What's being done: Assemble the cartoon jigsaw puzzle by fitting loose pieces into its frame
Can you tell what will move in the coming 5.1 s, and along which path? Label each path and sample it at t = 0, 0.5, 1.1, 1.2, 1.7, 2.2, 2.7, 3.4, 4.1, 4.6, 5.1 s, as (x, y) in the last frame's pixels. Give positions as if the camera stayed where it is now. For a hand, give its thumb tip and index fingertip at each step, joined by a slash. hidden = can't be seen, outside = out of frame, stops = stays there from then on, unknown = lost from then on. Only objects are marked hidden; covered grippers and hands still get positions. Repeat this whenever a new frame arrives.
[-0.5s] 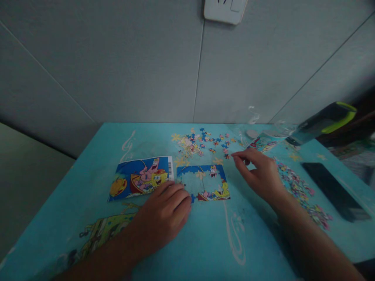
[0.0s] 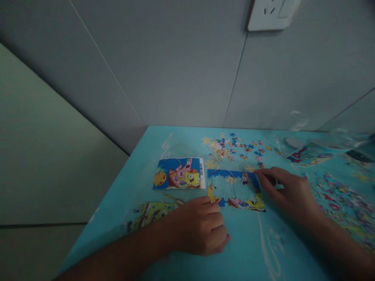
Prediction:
left hand: (227, 235)/(211, 237) (221, 245)/(202, 249) (220, 243)/(203, 247) (220, 243)/(203, 247) (220, 243)/(203, 246) (219, 244)/(202, 247) (221, 239)/(205, 243) (216, 205)/(219, 203) (221, 215)/(219, 215) stops
right hand: (260, 178)/(255, 175) (278, 187)/(275, 194) (280, 188)/(277, 195) (280, 188)/(276, 195) (278, 188)/(274, 195) (276, 190)/(272, 196) (274, 191)/(271, 197) (242, 205)/(237, 197) (239, 210)/(237, 204) (240, 213)/(236, 202) (242, 208)/(237, 204)

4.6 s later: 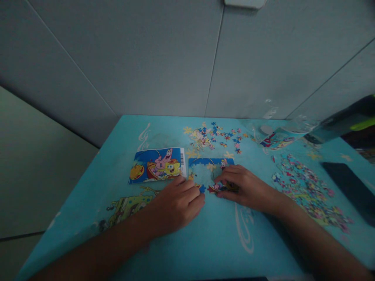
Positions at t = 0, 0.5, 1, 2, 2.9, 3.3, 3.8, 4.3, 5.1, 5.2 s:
left hand: (202, 200)/(200, 201) (201, 201)/(200, 202) (203, 208)/(202, 208) (204, 228)/(200, 228) (204, 227)/(198, 228) (203, 226)/(197, 228) (204, 226)/(198, 228) (202, 228)/(197, 229) (202, 228)/(200, 227) (201, 227)/(200, 226)
right hand: (219, 196)/(216, 187) (220, 191)/(217, 188) (219, 191)/(216, 188) (221, 193)/(221, 191) (221, 193)/(220, 191) (221, 192)/(220, 192) (221, 192)/(220, 192) (222, 194)/(220, 191) (241, 154)/(241, 156) (239, 156)/(237, 158)

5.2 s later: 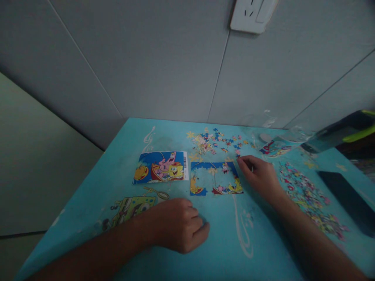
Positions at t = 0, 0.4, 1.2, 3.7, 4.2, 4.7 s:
left hand: (203, 230)/(201, 229) (204, 230)/(201, 230) (207, 200)/(213, 192) unknown
right hand: (240, 162)/(238, 163) (234, 171)/(231, 166) (219, 199)/(217, 196) unknown

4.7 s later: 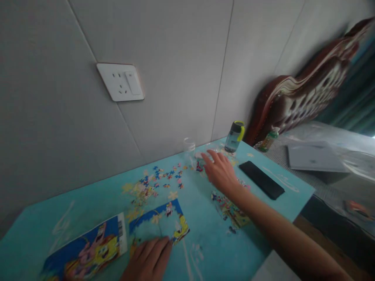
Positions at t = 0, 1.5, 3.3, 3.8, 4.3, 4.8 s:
cartoon reference picture card: (88, 251) (88, 251) hidden (63, 260) (74, 262) (84, 244)
right hand: (209, 166)/(202, 155) (212, 159)/(204, 152) (256, 200)/(257, 201) unknown

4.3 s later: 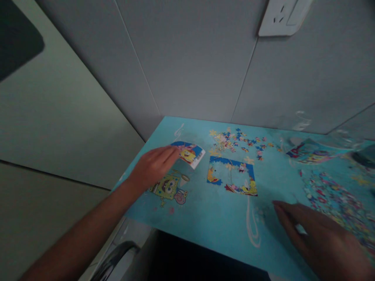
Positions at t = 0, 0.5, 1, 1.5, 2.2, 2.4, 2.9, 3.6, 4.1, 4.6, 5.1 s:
left hand: (169, 159)/(179, 151) (201, 164)/(197, 164) (231, 192)/(233, 189) (232, 192)/(231, 192) (233, 194)/(231, 197) (232, 194)/(230, 196) (232, 192)/(233, 190) (232, 194)/(237, 191) (232, 194)/(236, 192) (233, 192)/(234, 192) (232, 192)/(232, 193)
right hand: (283, 219)/(277, 209) (236, 186)/(232, 181) (246, 195)/(241, 186) (245, 196)/(240, 190) (244, 195)/(239, 191) (243, 193)/(239, 190) (241, 194)/(238, 190) (241, 195)/(238, 190) (253, 184)/(249, 185) (244, 193)/(242, 193) (244, 194)/(234, 190)

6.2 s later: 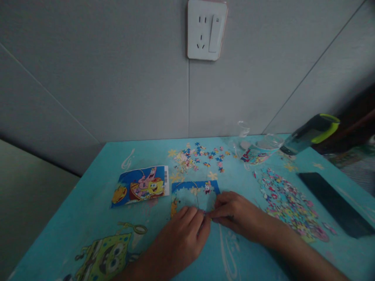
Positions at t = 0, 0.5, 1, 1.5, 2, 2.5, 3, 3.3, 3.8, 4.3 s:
left hand: (200, 227)/(207, 219) (201, 223)/(207, 216) (202, 218)/(205, 211) (199, 218)/(204, 212) (200, 215)/(204, 209) (171, 223)/(180, 212) (125, 223)/(145, 213) (123, 225)/(145, 215) (125, 229)/(145, 217) (130, 232)/(148, 222)
right hand: (213, 222)/(207, 223) (213, 221)/(211, 226) (213, 221)/(211, 226) (213, 221)/(204, 222) (213, 220)/(207, 221) (213, 219)/(205, 218) (214, 219)/(206, 217) (214, 198)/(211, 202) (192, 156)/(186, 155) (194, 156)/(196, 157)

